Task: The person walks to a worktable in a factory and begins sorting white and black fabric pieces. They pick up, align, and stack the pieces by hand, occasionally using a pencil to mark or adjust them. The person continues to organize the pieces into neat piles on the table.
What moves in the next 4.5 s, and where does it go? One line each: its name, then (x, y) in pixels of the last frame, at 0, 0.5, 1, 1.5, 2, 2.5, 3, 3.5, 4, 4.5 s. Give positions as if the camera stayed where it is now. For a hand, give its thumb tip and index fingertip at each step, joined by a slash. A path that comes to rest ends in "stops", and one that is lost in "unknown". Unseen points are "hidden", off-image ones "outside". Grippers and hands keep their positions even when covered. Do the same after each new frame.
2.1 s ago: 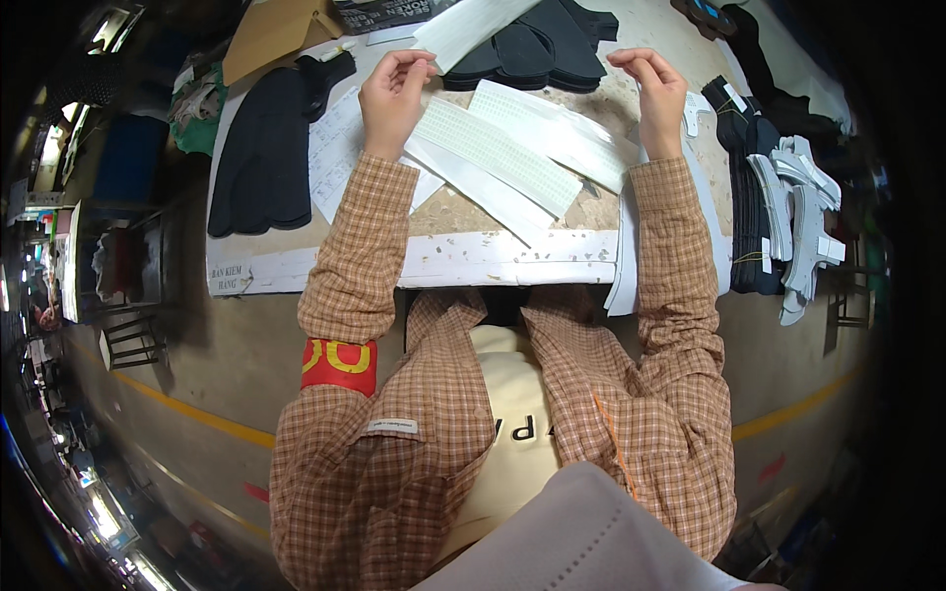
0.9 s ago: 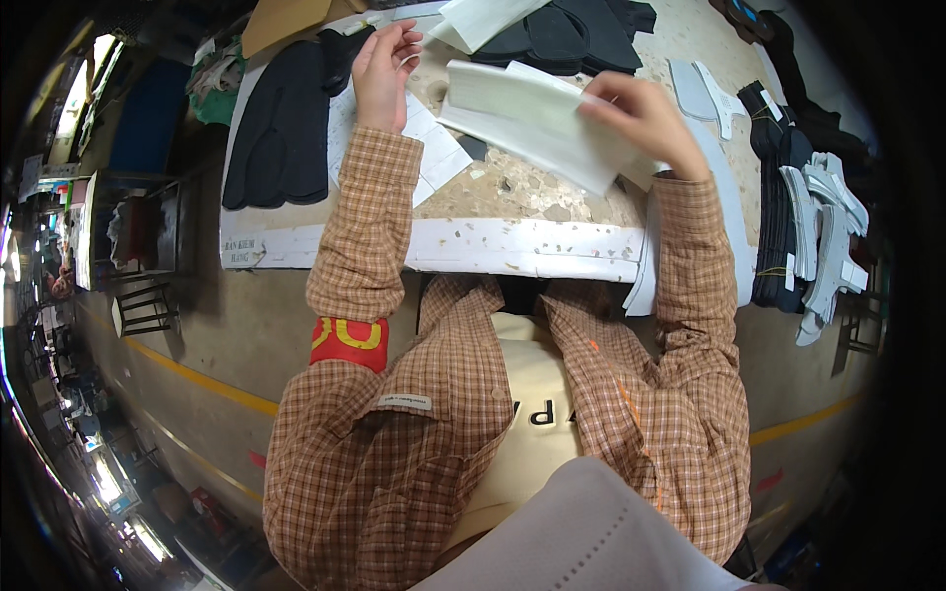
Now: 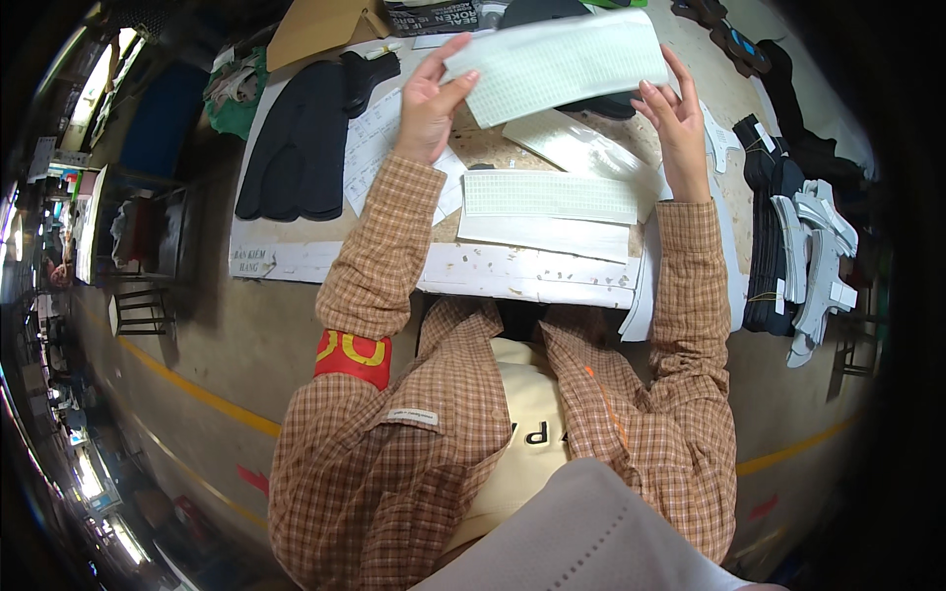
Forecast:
white patterned fabric strip stack: (559, 66) (573, 72) (514, 58) (580, 83) (492, 80) stops
white patterned fabric strip stack: (550, 210) (550, 210) (543, 212) (555, 179) (549, 182) (560, 165) (574, 158) (585, 161) (578, 178) (577, 180)
left hand: (474, 75)/(464, 39) (479, 79)/(470, 65) (456, 67)/(440, 46) (538, 124)/(531, 74) (438, 62)/(414, 47) (529, 154)/(522, 135) (526, 137)/(519, 123) (527, 131)/(521, 128) (539, 138)/(535, 140) (542, 139)/(537, 140)
right hand: (640, 89)/(660, 54) (635, 92)/(655, 55) (554, 178)/(548, 165) (578, 141)/(568, 131) (570, 147)/(558, 138) (593, 134)/(592, 124) (622, 121)/(628, 120) (638, 105)/(643, 106) (564, 135)/(564, 126) (570, 133)/(573, 126)

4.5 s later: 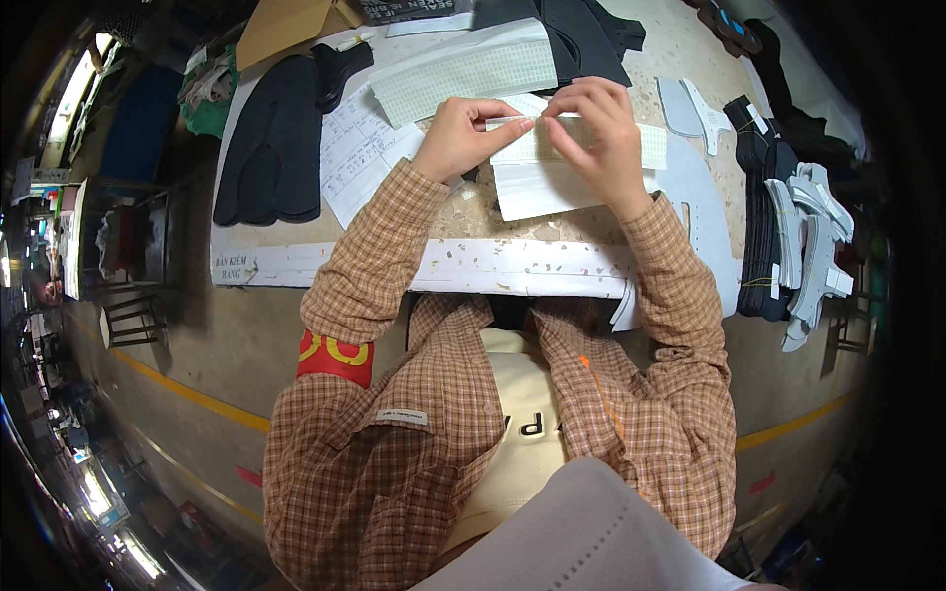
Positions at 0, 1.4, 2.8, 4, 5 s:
white patterned fabric strip stack: (466, 69) (466, 69) (466, 69) (450, 49) (530, 118)
white patterned fabric strip stack: (563, 168) (583, 128) (574, 143) (524, 161) (524, 161)
left hand: (525, 125)/(520, 126) (496, 90)/(501, 62) (526, 119)/(523, 121) (406, 66)/(395, 53) (485, 88)/(485, 89)
right hand: (555, 119)/(558, 111) (634, 94)/(631, 39) (560, 110)/(552, 66) (592, 93)/(610, 53) (608, 88)/(640, 40)

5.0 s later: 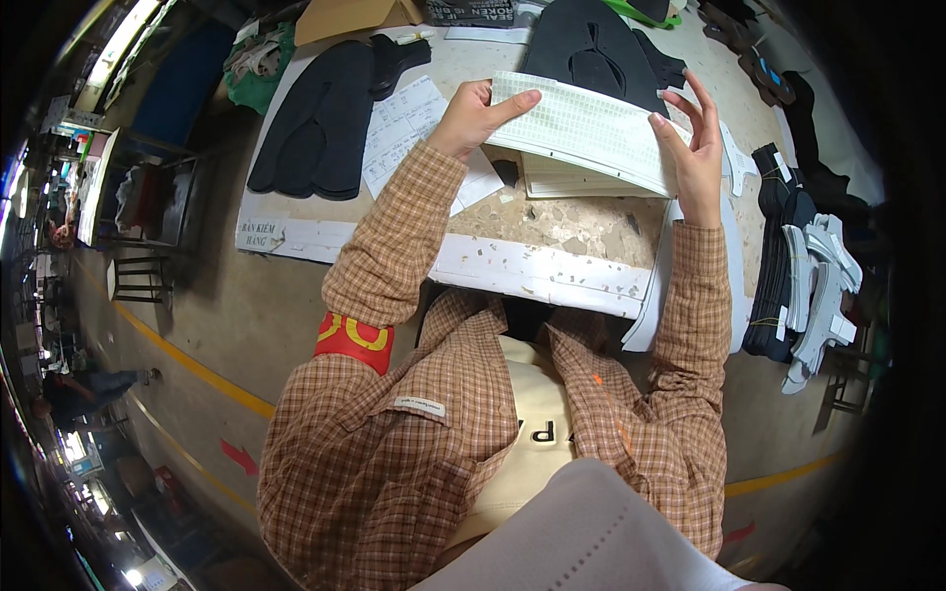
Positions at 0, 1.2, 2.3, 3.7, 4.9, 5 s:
white patterned fabric strip stack: (584, 130) (589, 143) (598, 150) (586, 108) hidden hidden
white patterned fabric strip stack: (576, 176) (576, 176) (576, 176) (600, 161) hidden hidden
glossy white fabric strip stack: (582, 192) (582, 192) (582, 192) (573, 173) hidden hidden
left hand: (536, 101)/(535, 102) (558, 130)/(560, 117) (562, 128)/(566, 125) (506, 93)/(504, 81) (652, 141)/(660, 137) (661, 153)/(665, 146)
right hand: (650, 118)/(684, 78) (576, 129)/(588, 76) (596, 120)/(619, 74) (709, 121)/(717, 99) (715, 124)/(709, 107) (721, 135)/(715, 120)

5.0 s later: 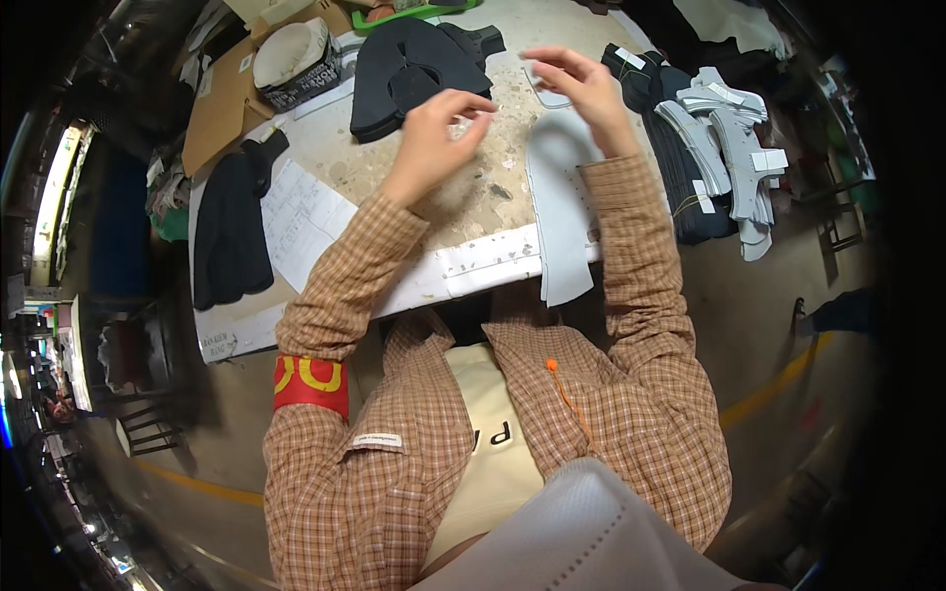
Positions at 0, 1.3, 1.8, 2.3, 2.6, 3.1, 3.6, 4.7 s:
white T-shaped shoe piece: (593, 79) (593, 79) (586, 81) (581, 80) (583, 80) (489, 113) (485, 162) (482, 163)
left hand: (485, 119)/(488, 111) (548, 156)/(559, 152) (546, 150)/(556, 123) (545, 152)/(546, 144) (541, 140)/(541, 131) (475, 110)/(475, 105) (484, 164)/(471, 143) (471, 156)/(464, 154)
right hand: (532, 68)/(522, 59) (579, 131)/(581, 127) (602, 77)/(602, 68) (604, 69)/(607, 71) (592, 57)/(601, 57) (532, 98)/(544, 93) (567, 108)/(570, 85) (496, 161)/(486, 130)

